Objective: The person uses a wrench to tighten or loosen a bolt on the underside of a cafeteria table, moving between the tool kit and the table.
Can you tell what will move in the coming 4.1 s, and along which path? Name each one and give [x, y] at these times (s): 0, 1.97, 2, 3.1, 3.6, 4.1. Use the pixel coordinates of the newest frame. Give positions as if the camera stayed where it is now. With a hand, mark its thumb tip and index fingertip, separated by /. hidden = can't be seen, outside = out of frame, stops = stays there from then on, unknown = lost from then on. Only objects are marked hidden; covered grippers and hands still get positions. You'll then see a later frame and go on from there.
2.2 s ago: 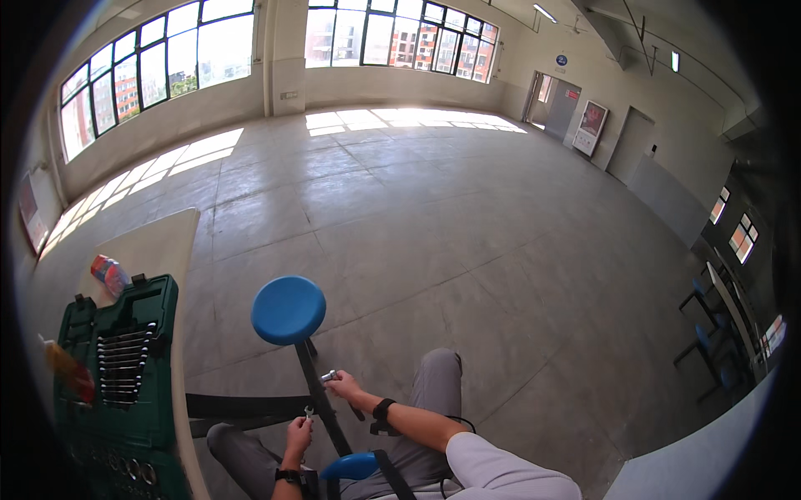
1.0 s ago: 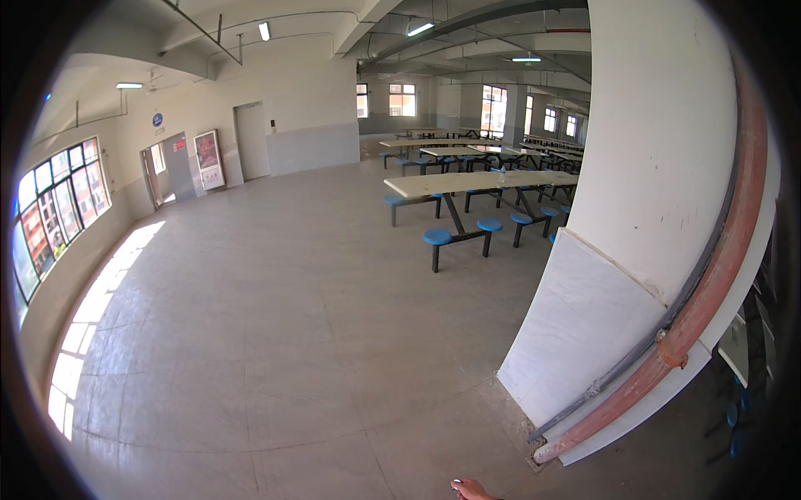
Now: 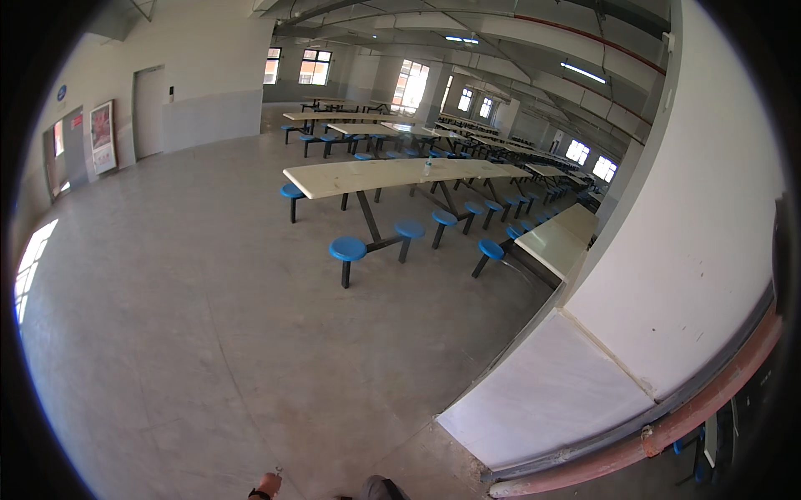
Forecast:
silver combination wrench: [277, 474] hidden hidden hidden [306, 177] [341, 169]
left hand: [285, 476]/[285, 480] [213, 270]/[213, 272] [213, 267]/[213, 270] [267, 196]/[267, 197] [303, 180]/[301, 180] [343, 169]/[341, 171]
right hand: [445, 479]/[442, 485] [284, 236]/[285, 244] [284, 236]/[285, 244] [314, 200]/[313, 206] [330, 197]/[328, 201] [355, 196]/[353, 196]

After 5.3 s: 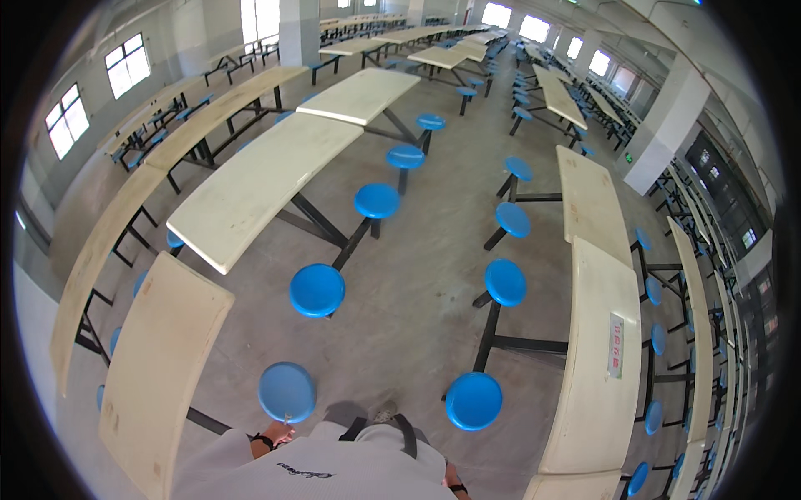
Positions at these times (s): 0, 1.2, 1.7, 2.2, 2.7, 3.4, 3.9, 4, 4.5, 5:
silver combination wrench: hidden hidden [378, 213] [380, 178] [407, 172] [438, 166] [438, 166] [441, 164] [439, 167] [413, 124]
ratchet socket wrench with black grip: hidden hidden [477, 229] [462, 208] [443, 172] [442, 183] [447, 184] [451, 183] [452, 181] [443, 155]
left hand: [297, 424]/[297, 428] [358, 270]/[358, 276] [383, 217]/[383, 223] [385, 176]/[376, 182] [372, 152]/[368, 155] [440, 163]/[434, 168] [443, 166]/[441, 167] [443, 165]/[442, 167] [438, 168]/[437, 169] [413, 124]/[412, 126]
right hand: [438, 461]/[434, 465] [479, 314]/[475, 317] [471, 228]/[474, 231] [455, 206]/[458, 212] [440, 171]/[441, 173] [437, 184]/[436, 183] [443, 185]/[445, 183] [447, 182]/[450, 182] [450, 174]/[453, 176] [439, 147]/[439, 149]

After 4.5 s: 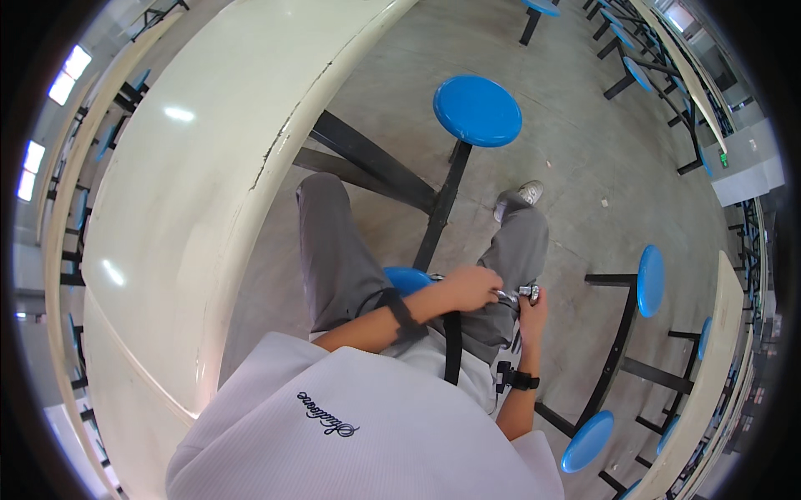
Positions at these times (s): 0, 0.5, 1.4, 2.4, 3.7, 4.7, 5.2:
silver combination wrench: [499, 294] [422, 183] [579, 90] [479, 214] hidden hidden hidden
ratchet socket wrench with black grip: [521, 320] [518, 266] [484, 252] [476, 266] [446, 272] [441, 266] [441, 274]
left hand: [494, 304]/[491, 296] [422, 191]/[419, 190] [633, 90]/[612, 89] [481, 213]/[476, 208] [422, 246]/[421, 245] stops
right hand: [522, 293]/[527, 294] [513, 232]/[510, 232] [493, 216]/[488, 221] [477, 222]/[473, 228] [457, 239]/[446, 252] [452, 240]/[438, 251] [450, 237]/[442, 252]

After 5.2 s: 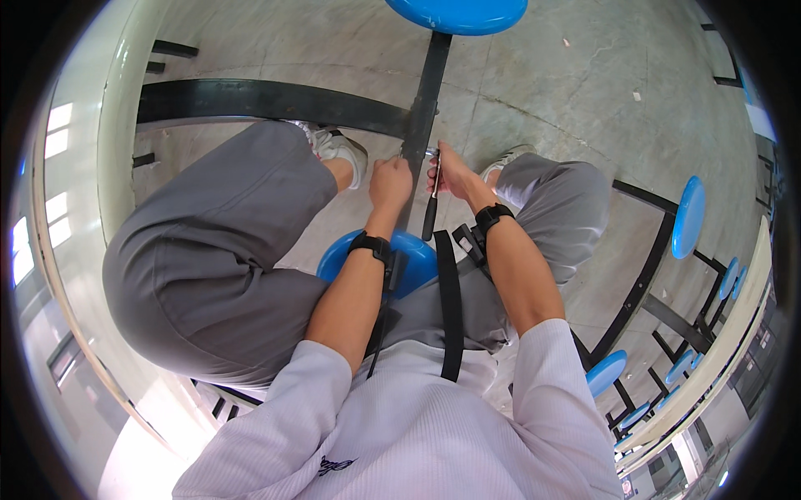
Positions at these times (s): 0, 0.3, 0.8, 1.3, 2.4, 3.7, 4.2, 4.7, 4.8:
silver combination wrench: hidden hidden hidden hidden [401, 176] [401, 159] [403, 156] [406, 163] [403, 163]

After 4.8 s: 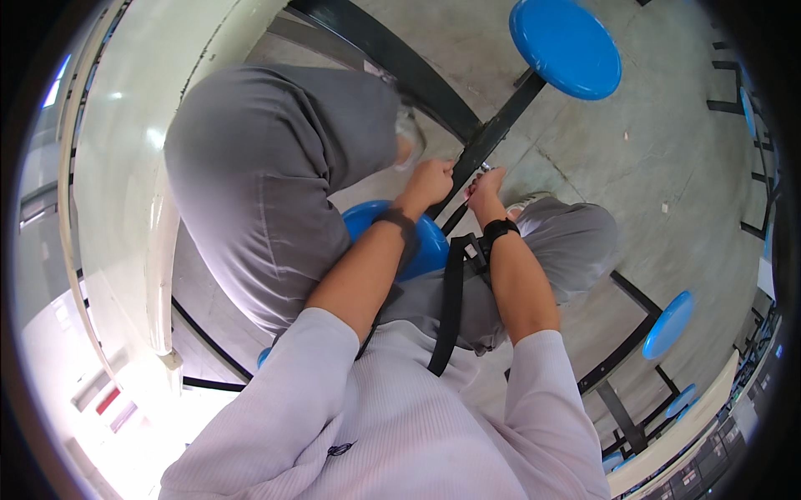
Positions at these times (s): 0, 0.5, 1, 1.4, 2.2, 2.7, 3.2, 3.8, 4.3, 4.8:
silver combination wrench: [454, 163] [442, 158] [461, 159] [459, 163] [460, 168] [454, 177] hidden hidden [451, 176] [440, 181]
ratchet socket wrench with black grip: [467, 201] [470, 201] [482, 208] [487, 206] [491, 211] [490, 214] [487, 218] [483, 222] [478, 213] [473, 213]
left hand: [453, 169]/[455, 161] [440, 163]/[446, 155] [460, 157]/[459, 165] [450, 179]/[462, 164] [444, 181]/[464, 163] [453, 186]/[470, 168] [437, 178]/[464, 163] [460, 184]/[463, 186] [466, 181]/[461, 187] [456, 176]/[457, 180]
right hand: [501, 166]/[481, 172] [498, 162]/[479, 172] [505, 172]/[488, 182] [507, 172]/[491, 182] [512, 176]/[497, 186] [513, 176]/[500, 188] [513, 176]/[501, 188] [511, 175]/[499, 186] [511, 177]/[492, 190] [499, 176]/[482, 187]

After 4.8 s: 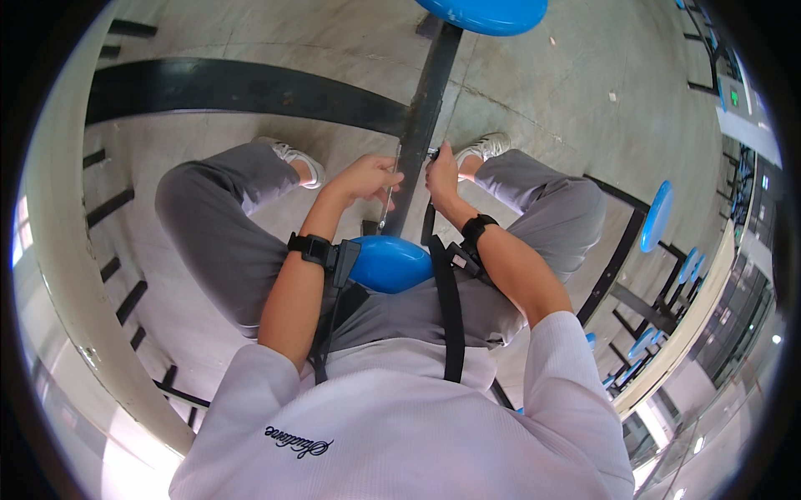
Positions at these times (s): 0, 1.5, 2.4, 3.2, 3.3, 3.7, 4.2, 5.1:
silver combination wrench: [389, 187] [401, 176] [403, 180] [395, 183] [402, 174] [395, 198] [382, 238] [375, 171]
ratchet socket wrench with black grip: [432, 197] [439, 199] [444, 201] [434, 196] [450, 193] [433, 186] [428, 180] [439, 180]
left hand: [405, 178]/[406, 178] [405, 180]/[403, 173] [405, 177]/[403, 176] [408, 169]/[404, 184] [421, 162]/[418, 178] [404, 186]/[433, 163] [352, 226]/[386, 164] [388, 185]/[385, 156]
right hand: [444, 148]/[431, 167] [458, 146]/[445, 162] [458, 145]/[446, 160] [452, 145]/[442, 164] [467, 143]/[457, 159] [445, 135]/[432, 149] [439, 130]/[427, 148] [444, 132]/[436, 148]

